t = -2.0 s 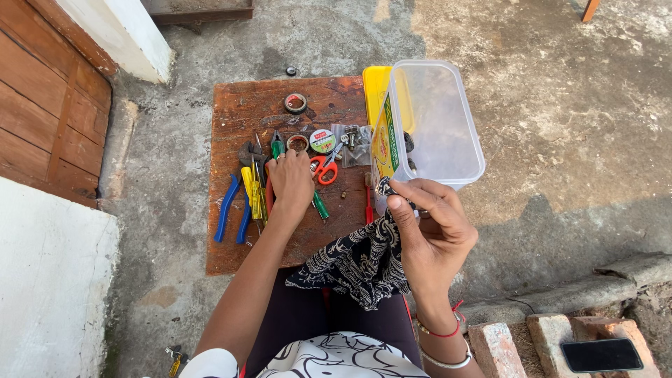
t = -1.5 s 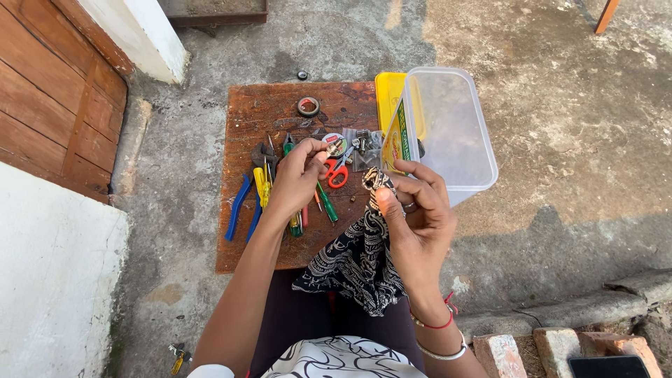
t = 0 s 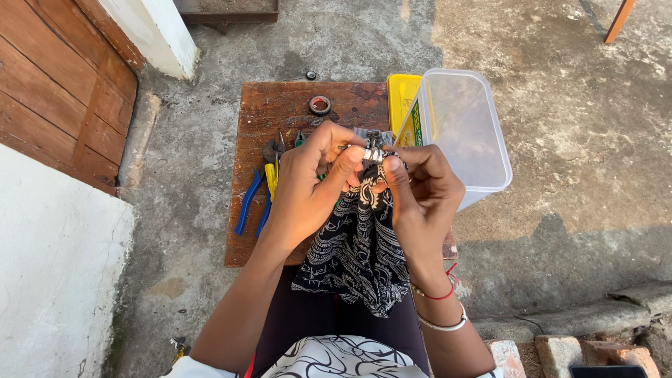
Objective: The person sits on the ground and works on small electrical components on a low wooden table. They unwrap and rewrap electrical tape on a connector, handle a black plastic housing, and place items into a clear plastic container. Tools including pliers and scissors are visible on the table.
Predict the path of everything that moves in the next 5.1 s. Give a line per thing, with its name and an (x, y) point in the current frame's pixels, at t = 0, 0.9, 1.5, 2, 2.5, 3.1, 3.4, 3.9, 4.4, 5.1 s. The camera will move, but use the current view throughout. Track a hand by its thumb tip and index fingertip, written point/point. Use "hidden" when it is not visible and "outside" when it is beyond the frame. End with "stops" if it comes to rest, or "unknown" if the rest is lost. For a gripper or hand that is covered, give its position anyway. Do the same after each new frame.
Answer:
black patterned cloth: (355, 247) (360, 252) (368, 260) (367, 247) (363, 253) (362, 255) (368, 253) (369, 242) (367, 260) (371, 258)
spark plug: (369, 154) (354, 142) (378, 152) (376, 159) (375, 171) (384, 169) (392, 160) (369, 155) (370, 161) (400, 160)
left hand: (360, 151)/(360, 147) (360, 163)/(357, 120) (380, 170)/(382, 152) (369, 168)/(381, 145) (366, 171)/(369, 182) (382, 185)/(375, 160) (372, 169)/(373, 153) (352, 164)/(354, 167) (367, 170)/(368, 156) (384, 172)/(369, 163)
right hand: (390, 160)/(389, 161) (390, 170)/(404, 165) (393, 161)/(401, 151) (415, 148)/(421, 138) (383, 187)/(384, 158) (398, 170)/(393, 160) (401, 166)/(396, 153) (421, 151)/(423, 136) (390, 166)/(406, 145) (402, 159)/(401, 146)

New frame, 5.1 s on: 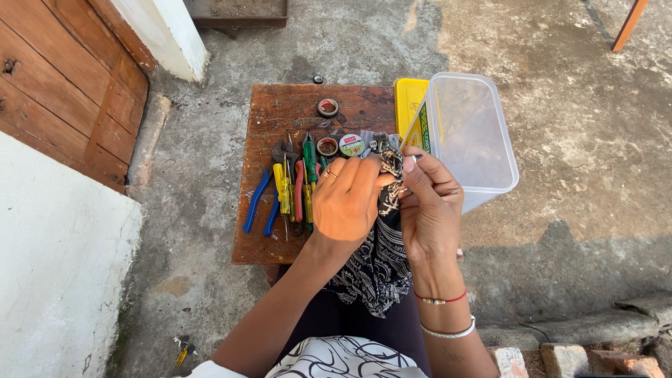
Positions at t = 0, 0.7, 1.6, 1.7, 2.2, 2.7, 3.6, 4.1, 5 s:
spark plug: (406, 161) (415, 162) (376, 175) (377, 168) (374, 180) (384, 163) (405, 166) (378, 167) (414, 178)
left hand: (390, 172)/(376, 163) (391, 179)/(382, 158) (362, 158)/(358, 196) (353, 159)/(358, 194) (367, 163)/(352, 205) (386, 172)/(383, 152) (391, 183)/(403, 170) (383, 171)/(387, 161) (406, 187)/(409, 170)
right hand: (408, 159)/(408, 147) (409, 164)/(432, 147) (409, 168)/(414, 153) (421, 162)/(424, 149) (403, 174)/(426, 166) (423, 160)/(452, 184) (425, 156)/(442, 152) (412, 175)/(425, 156) (439, 165)/(458, 158)

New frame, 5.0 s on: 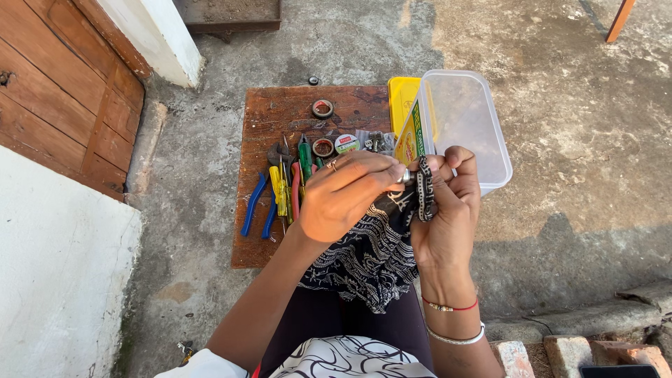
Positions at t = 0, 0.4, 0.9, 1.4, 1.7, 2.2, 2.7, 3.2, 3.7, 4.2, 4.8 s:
black patterned cloth: (370, 252) (353, 254) (345, 256) (352, 260) (354, 266) (355, 263) (358, 263) (357, 256) (358, 252) (361, 233) (353, 237)
spark plug: (404, 175) (371, 150) (417, 134) (441, 161) (426, 163) (426, 172) hidden hidden hidden hidden hidden
wrapped PVC tape roll with label: (346, 145) (346, 145) (346, 145) (346, 145) (346, 145) (346, 145) (346, 145) (346, 145) (346, 145) (352, 137) (362, 154)
left hand: (396, 185)/(398, 168) (376, 159)/(367, 134) (418, 143)/(420, 118) (426, 168)/(442, 162) (405, 161)/(421, 167) (420, 167)/(428, 168) (445, 133)/(443, 119) (330, 159)/(324, 153) (335, 147)/(328, 141) (358, 142)/(340, 124) (335, 137)/(363, 153)
right hand: (430, 162)/(449, 154) (384, 176)/(394, 167) (366, 194)/(363, 180) (361, 203)/(357, 193) (359, 207)/(354, 198) (357, 206)/(352, 197) (357, 207)/(352, 199) (375, 212)/(385, 198) (386, 214)/(400, 204) (404, 192)/(408, 193) (365, 173)/(378, 162)

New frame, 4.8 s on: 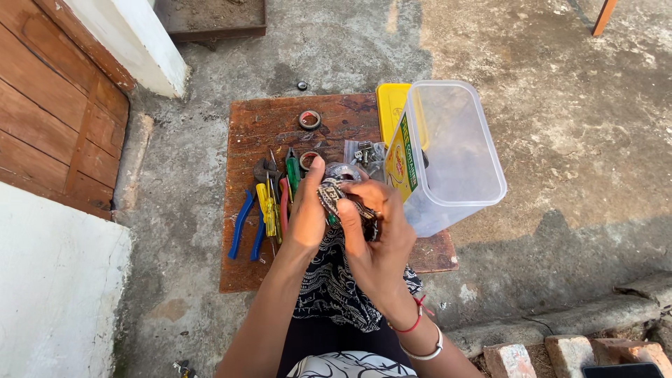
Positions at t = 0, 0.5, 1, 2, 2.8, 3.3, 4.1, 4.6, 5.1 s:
black patterned cloth: (336, 273) (327, 289) (333, 304) (338, 297) (342, 294) (334, 289) stops
wrapped PVC tape roll with label: (343, 176) (337, 190) (345, 187) (336, 170) (346, 166) (350, 168) (361, 169) (357, 172) (363, 168)
left hand: (314, 161)/(345, 174) (318, 167)/(338, 186) (313, 183)/(353, 181) (297, 144)/(337, 162) (328, 170)/(354, 138) (333, 172)/(358, 147) (357, 193)/(360, 151) (350, 177)/(364, 151) (352, 183)/(364, 145)
right hand: (345, 203)/(357, 191) (323, 227)/(335, 203) (349, 211)/(348, 206) (325, 214)/(332, 185) (342, 207)/(339, 188) (342, 196)/(355, 183) (348, 201)/(360, 188) (344, 204)/(356, 192) (349, 201)/(360, 186)

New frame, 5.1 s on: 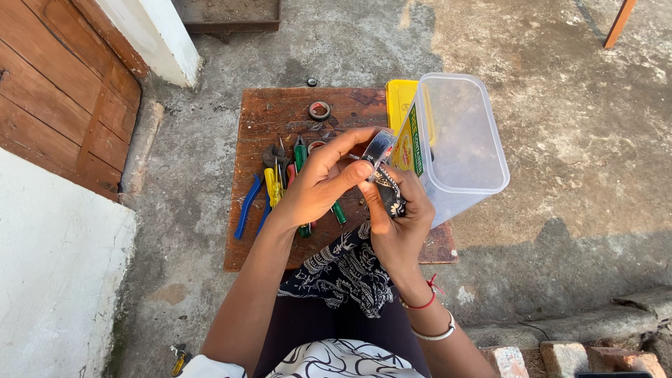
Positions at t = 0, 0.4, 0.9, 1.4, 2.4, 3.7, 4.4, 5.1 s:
black patterned cloth: (342, 269) (346, 270) (359, 265) (347, 269) (347, 269) (338, 280) (343, 277) (334, 276)
wrapped PVC tape roll with label: (379, 150) (381, 148) (366, 151) (368, 154) (371, 159) (354, 142) (351, 156) (350, 153)
left hand: (367, 166)/(380, 131) (371, 167)/(375, 133) (372, 182)/(361, 126) (367, 180)/(363, 125) (364, 177)/(365, 135) (331, 152)/(337, 126) (334, 166)/(336, 139) (332, 164)/(333, 138)
right hand: (362, 185)/(373, 172) (362, 179)/(372, 165) (391, 171)/(385, 161) (373, 182)/(381, 147) (381, 181)/(390, 151) (338, 222)/(353, 168) (351, 210)/(379, 154) (328, 233)/(349, 170)

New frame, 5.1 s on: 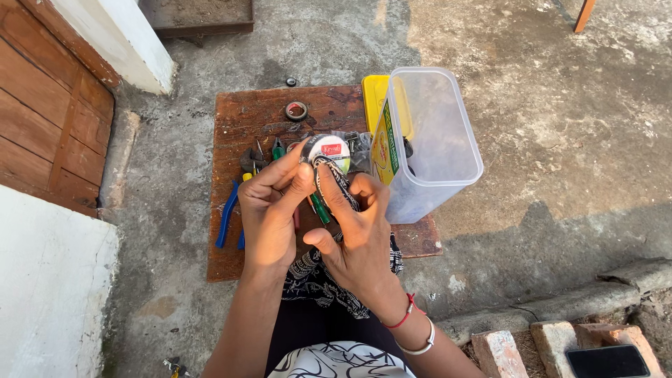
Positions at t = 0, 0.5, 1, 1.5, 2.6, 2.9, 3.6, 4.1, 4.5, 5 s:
black patterned cloth: (317, 281) (314, 284) (320, 277) (326, 278) (339, 273) (347, 261) (338, 278) (341, 269) (338, 278) (345, 275)
wrapped PVC tape roll with label: (327, 155) (331, 160) (330, 165) (323, 163) (341, 169) (358, 160) (343, 179) (351, 170) (341, 172) (351, 167)
left hand: (309, 168)/(308, 142) (315, 175)/(312, 146) (317, 175)/(318, 146) (292, 164)/(311, 143) (341, 186)/(337, 155) (352, 185)/(347, 153) (347, 193)/(335, 164) (343, 187)/(336, 161) (348, 187)/(340, 155) (351, 187)/(342, 157)
right hand: (308, 239)/(327, 173) (305, 234)/(327, 168) (320, 220)/(340, 158) (344, 200)/(356, 157) (358, 181)/(358, 153) (374, 176)/(377, 135) (332, 195)/(354, 154) (353, 182)/(366, 140) (338, 187)/(363, 143) (340, 187)/(368, 140)

